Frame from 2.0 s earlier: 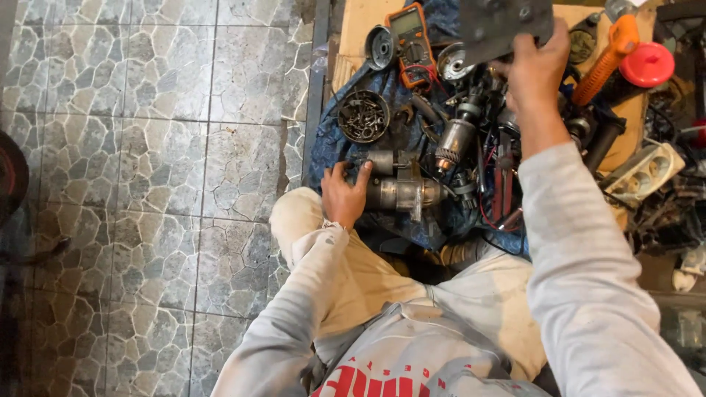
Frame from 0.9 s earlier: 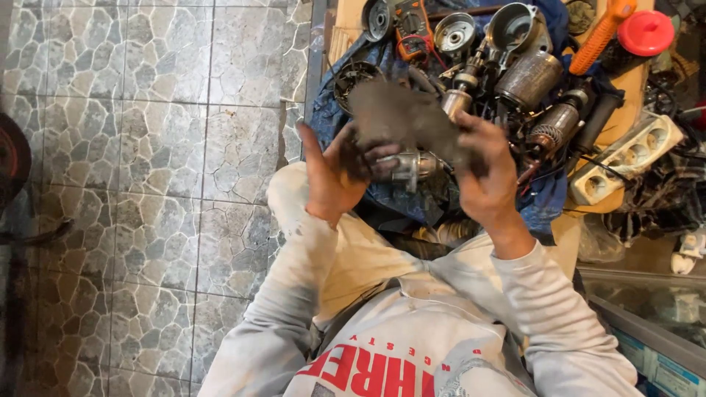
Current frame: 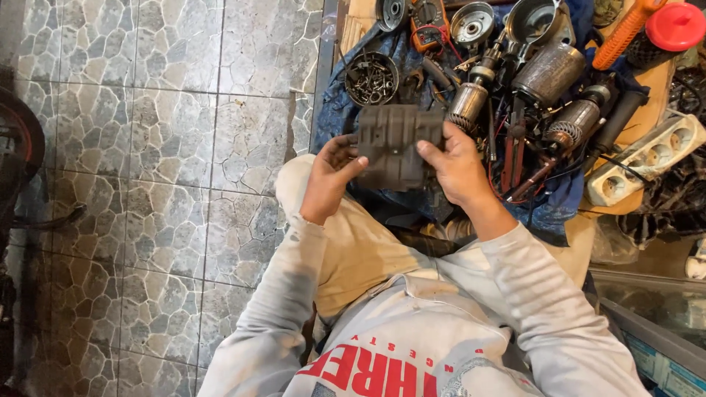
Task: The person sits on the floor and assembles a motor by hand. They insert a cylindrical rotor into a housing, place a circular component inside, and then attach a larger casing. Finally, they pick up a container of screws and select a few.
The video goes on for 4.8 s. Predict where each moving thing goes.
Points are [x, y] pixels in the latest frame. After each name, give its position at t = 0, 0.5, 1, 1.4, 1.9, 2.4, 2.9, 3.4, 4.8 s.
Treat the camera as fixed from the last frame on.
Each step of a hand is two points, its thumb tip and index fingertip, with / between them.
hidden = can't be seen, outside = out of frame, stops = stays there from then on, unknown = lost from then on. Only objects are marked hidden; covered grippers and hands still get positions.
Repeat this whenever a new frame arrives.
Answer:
dark stamped metal cover plate: [397, 146] [390, 144] [388, 145] [386, 146] [378, 107] [417, 126] [395, 143] [393, 140] [385, 144]
left hand: [364, 160]/[355, 140] [362, 155]/[353, 138] [360, 153]/[349, 138] [357, 151]/[347, 137] [362, 140]/[347, 126] [404, 224]/[413, 206] [367, 148]/[357, 139] [371, 146]/[355, 141] [380, 137]/[371, 110]
right hand: [418, 143]/[421, 128] [420, 139]/[433, 118] [415, 145]/[427, 119] [413, 146]/[427, 120] [415, 142]/[430, 111] [455, 137]/[461, 106] [417, 134]/[430, 99] [418, 136]/[422, 109] [393, 150]/[398, 113]

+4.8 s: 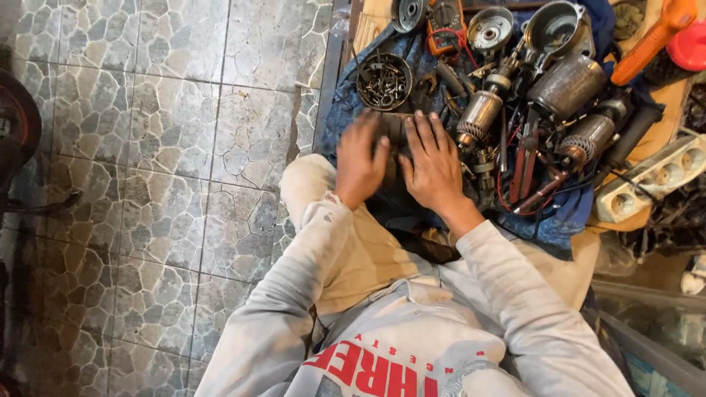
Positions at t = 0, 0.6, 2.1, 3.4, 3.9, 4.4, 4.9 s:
dark stamped metal cover plate: [393, 149] [382, 154] [401, 181] stops
round metal container of screws: [384, 82] [380, 81] [414, 137] [408, 139] stops
left hand: [388, 141]/[381, 114] [369, 99]/[354, 88] [407, 143]/[389, 107] [388, 93]/[397, 98] [392, 92]/[395, 88] [381, 81]/[397, 102] [386, 90]/[397, 97]
right hand: [400, 155]/[407, 118] [397, 160]/[406, 122] [437, 152]/[443, 126] [471, 106]/[469, 100] [474, 93]/[471, 79] [456, 99]/[455, 99] [430, 66]/[428, 59]

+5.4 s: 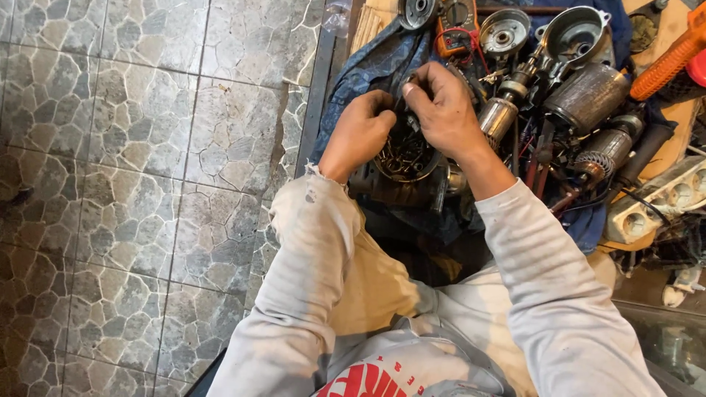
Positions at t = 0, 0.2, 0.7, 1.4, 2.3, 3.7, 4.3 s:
long thin metal bolt: hidden [403, 99] [418, 87] hidden [431, 110] [454, 109] [471, 86]
left hand: [386, 116]/[394, 109] [384, 119]/[395, 110] [402, 122]/[400, 112] [390, 128]/[396, 111] [406, 123]/[399, 107] [395, 107]/[405, 110] [386, 103]/[397, 108]
right hand: [408, 89]/[410, 92] [415, 82]/[415, 82] [433, 72]/[432, 65] [453, 76]/[449, 64] [450, 98]/[445, 101] [493, 85]/[498, 82] [513, 76]/[521, 69]

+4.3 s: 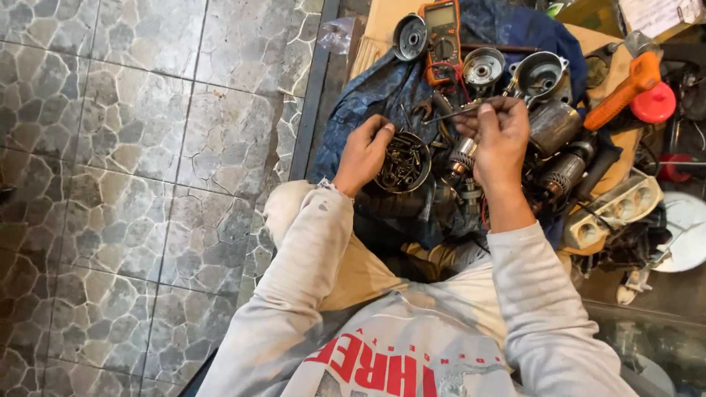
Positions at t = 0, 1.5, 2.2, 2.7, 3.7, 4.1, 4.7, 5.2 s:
left hand: [386, 125]/[394, 129] [375, 126]/[389, 126] [382, 129]/[394, 126] [383, 134]/[392, 129] [379, 133]/[391, 128] [376, 130]/[387, 124] [377, 132]/[386, 127] [392, 143]/[394, 128]
right hand: [488, 106]/[494, 101] [436, 120]/[439, 109] [422, 138]/[423, 140] [438, 111]/[438, 105] [430, 124]/[429, 122] [413, 132]/[408, 122] [417, 132]/[422, 122] [453, 120]/[453, 110]

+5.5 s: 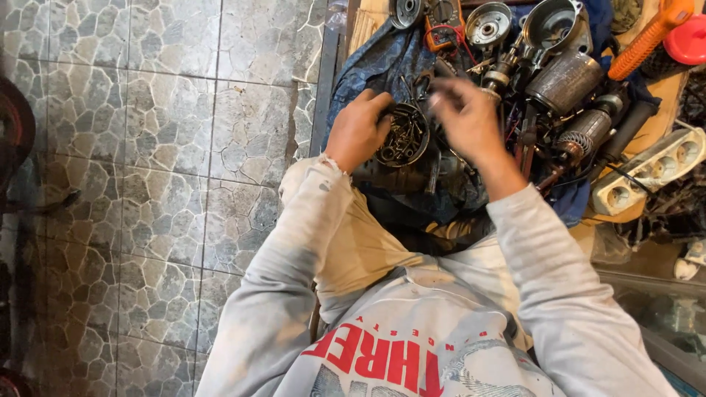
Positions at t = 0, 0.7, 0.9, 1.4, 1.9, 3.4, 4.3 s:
left hand: [386, 116]/[390, 108] [391, 105]/[387, 99] [394, 102]/[392, 95] [411, 55]/[405, 55] [396, 103]/[402, 90] [416, 81]/[409, 50] [373, 105]/[386, 113]
right hand: [435, 99]/[433, 86] [424, 122]/[415, 106] [422, 122]/[419, 105] [422, 121]/[416, 107] [423, 121]/[417, 107] [421, 122]/[416, 107] [406, 143]/[410, 138]

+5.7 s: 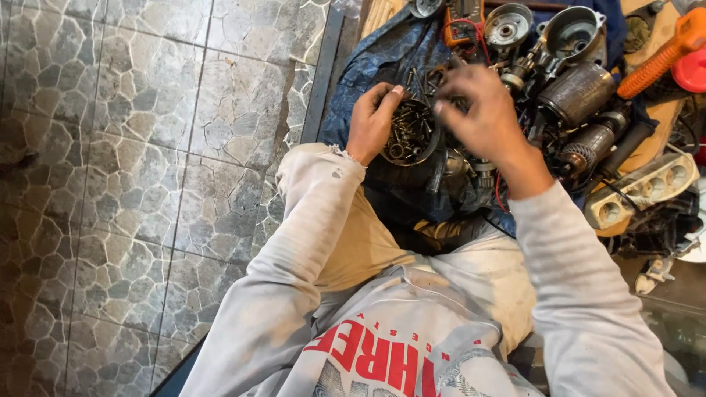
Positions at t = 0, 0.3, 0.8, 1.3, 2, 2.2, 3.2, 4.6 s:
right hand: [441, 110]/[443, 97] [423, 140]/[426, 131] [421, 141]/[427, 130] [435, 131]/[433, 127] [431, 136]/[437, 124] [427, 134]/[434, 127] [427, 133]/[428, 127] [424, 148]/[427, 138]

